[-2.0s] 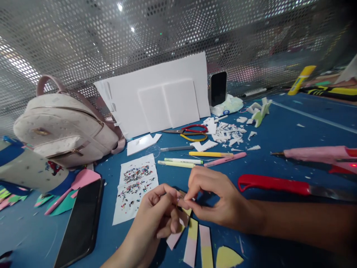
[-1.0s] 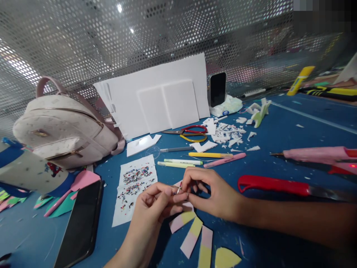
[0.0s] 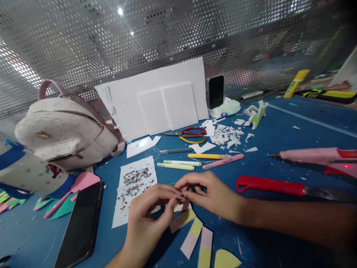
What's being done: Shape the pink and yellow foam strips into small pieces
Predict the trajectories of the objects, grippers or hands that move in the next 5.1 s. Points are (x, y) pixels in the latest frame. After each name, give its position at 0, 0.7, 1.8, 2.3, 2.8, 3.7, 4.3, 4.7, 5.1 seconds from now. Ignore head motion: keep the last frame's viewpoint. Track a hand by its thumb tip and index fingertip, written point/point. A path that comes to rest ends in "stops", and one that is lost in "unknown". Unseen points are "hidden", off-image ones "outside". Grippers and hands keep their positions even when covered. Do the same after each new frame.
left hand: (177, 197)/(185, 202) (177, 192)/(178, 197) (178, 196)/(179, 199) (180, 196)/(177, 198) (183, 198)/(179, 200) stops
right hand: (184, 193)/(175, 193) (182, 192)/(182, 193) (182, 194)/(182, 196) (182, 193)/(182, 197) (182, 195)/(181, 198) (182, 193)/(181, 194) (182, 195)/(183, 196) stops

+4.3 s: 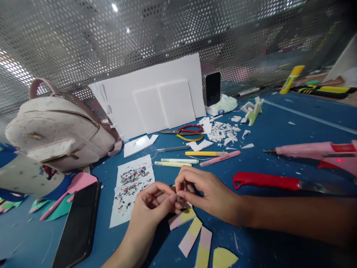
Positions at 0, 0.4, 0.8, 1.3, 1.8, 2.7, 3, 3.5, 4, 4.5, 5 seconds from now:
left hand: (179, 193)/(175, 197) (179, 193)/(174, 197) (178, 194)/(174, 199) (178, 198)/(174, 202) (177, 197)/(176, 201) (179, 198)/(176, 202) (178, 198)/(177, 203) (179, 198)/(177, 202) (179, 198)/(177, 201) (176, 194)/(175, 193) (171, 188)/(172, 185)
right hand: (179, 193)/(180, 194) (180, 192)/(180, 194) (180, 192)/(180, 195) (174, 195)/(178, 194) (174, 199)/(178, 196) (178, 203)/(179, 198) (177, 204)/(178, 198) (176, 202)/(178, 198) (176, 200)/(178, 196) (176, 197)/(178, 192) (177, 195)/(177, 193)

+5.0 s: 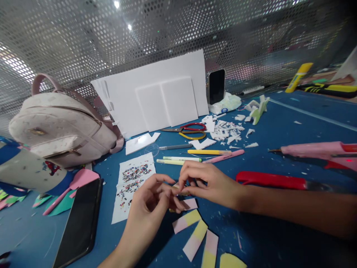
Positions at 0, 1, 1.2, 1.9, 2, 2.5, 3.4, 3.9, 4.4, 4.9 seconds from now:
tiny shiny decorative piece: (177, 193) (183, 197) (185, 199) (186, 209) (186, 210) (188, 214) (189, 216) (187, 216) (188, 210) (184, 203)
left hand: (174, 186)/(175, 183) (170, 195)/(174, 187) (171, 196)/(175, 188) (181, 197)/(174, 182) (184, 200)/(176, 183) (188, 208)/(198, 213) (184, 212)/(195, 221) (183, 211)/(192, 219) (184, 208)/(189, 216) (183, 201)/(182, 208)
right hand: (180, 193)/(180, 191) (188, 193)/(186, 191) (189, 199)/(189, 195) (213, 213)/(197, 210) (214, 215)/(198, 211) (214, 218)/(199, 216) (197, 223)/(195, 215) (199, 218)/(190, 214) (199, 216)/(189, 214) (191, 202)/(190, 208)

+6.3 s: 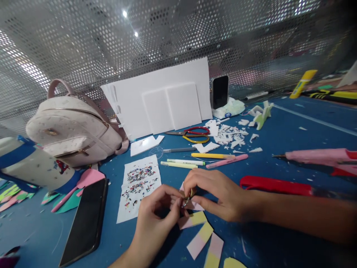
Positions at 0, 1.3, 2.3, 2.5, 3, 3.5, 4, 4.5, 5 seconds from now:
left hand: (183, 198)/(185, 202) (183, 199)/(187, 205) (181, 199)/(185, 205) (182, 198)/(186, 205) (183, 198)/(186, 203) (184, 199)/(190, 206) stops
right hand: (194, 199)/(188, 199) (192, 192)/(191, 197) (192, 189)/(192, 194) (192, 194)/(191, 197) (191, 196)/(189, 200) (196, 199)/(193, 202) (196, 199)/(196, 204) (197, 197)/(197, 201) (196, 197)/(196, 201)

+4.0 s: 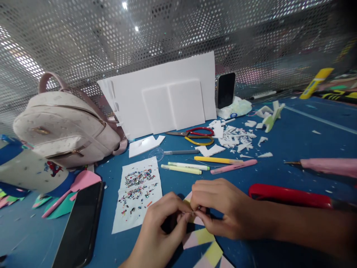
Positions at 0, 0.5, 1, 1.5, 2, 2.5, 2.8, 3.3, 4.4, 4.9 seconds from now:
tiny shiny decorative piece: (194, 212) (194, 210) (195, 210) (195, 210) (194, 210) (193, 210) (192, 211) (189, 210) (188, 207) (190, 206)
right hand: (201, 212)/(201, 219) (202, 209)/(202, 215) (200, 209)/(201, 215) (199, 209)/(199, 215) (199, 210)/(198, 214) (202, 209)/(202, 215) (200, 212)/(198, 219) (194, 211)/(192, 215) (191, 205)/(191, 208) (193, 200)/(194, 207)

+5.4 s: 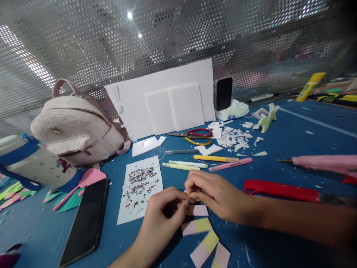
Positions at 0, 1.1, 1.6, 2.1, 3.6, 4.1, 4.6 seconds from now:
left hand: (189, 200)/(195, 206) (187, 198)/(195, 204) (187, 199)/(195, 204) (187, 199)/(194, 208) (185, 204)/(189, 211) (186, 203)/(186, 209) (186, 199)/(192, 205)
right hand: (191, 192)/(191, 197) (193, 197)/(193, 203) (194, 199)/(193, 202) (193, 200)/(193, 204) (191, 203)/(194, 208) (191, 203)/(192, 206) (192, 201)/(191, 205)

